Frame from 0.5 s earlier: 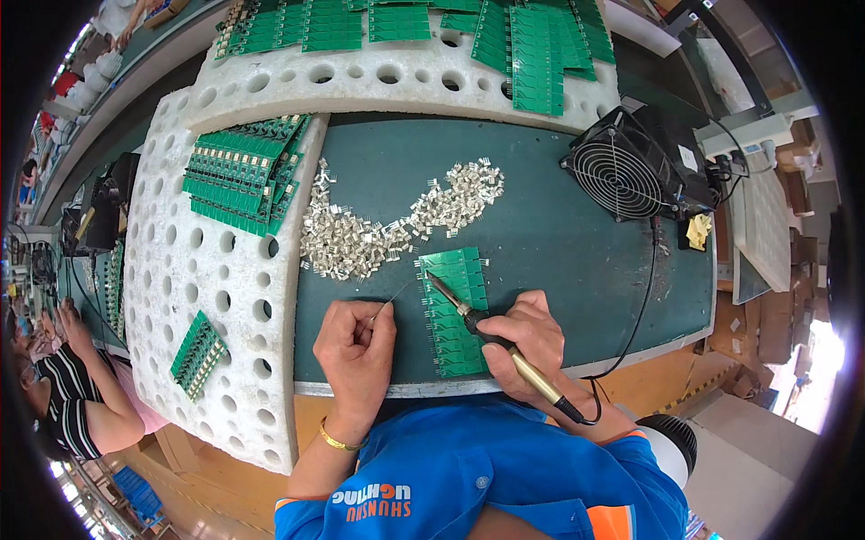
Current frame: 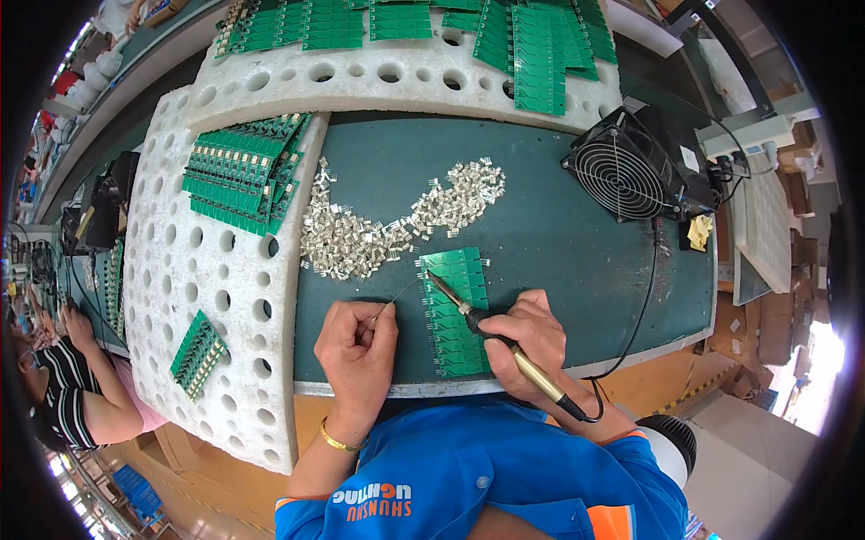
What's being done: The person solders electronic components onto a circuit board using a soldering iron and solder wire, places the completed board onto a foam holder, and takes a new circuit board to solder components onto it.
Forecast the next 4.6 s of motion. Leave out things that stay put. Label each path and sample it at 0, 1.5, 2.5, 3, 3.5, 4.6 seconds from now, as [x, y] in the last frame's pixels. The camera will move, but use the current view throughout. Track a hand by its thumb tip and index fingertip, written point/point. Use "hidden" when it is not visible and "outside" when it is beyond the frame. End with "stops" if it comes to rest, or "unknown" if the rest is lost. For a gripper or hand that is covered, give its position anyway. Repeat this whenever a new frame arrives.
right hand: [481, 343]/[487, 323] [481, 350]/[488, 330] [472, 364]/[483, 334] [480, 367]/[489, 344] [484, 363]/[488, 340] [487, 354]/[491, 336]

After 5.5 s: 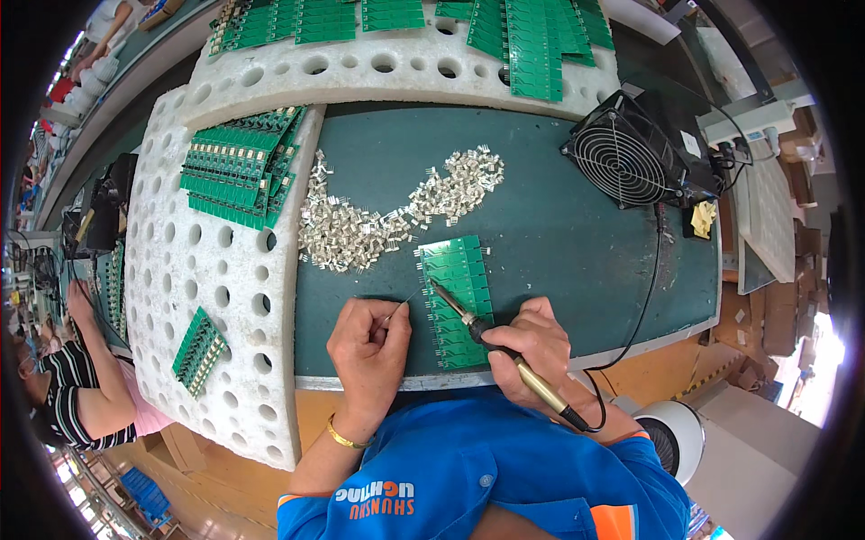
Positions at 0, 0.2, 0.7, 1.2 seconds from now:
right hand: [486, 348]/[490, 335] [483, 352]/[488, 337] [468, 370]/[483, 342] [481, 356]/[488, 335]

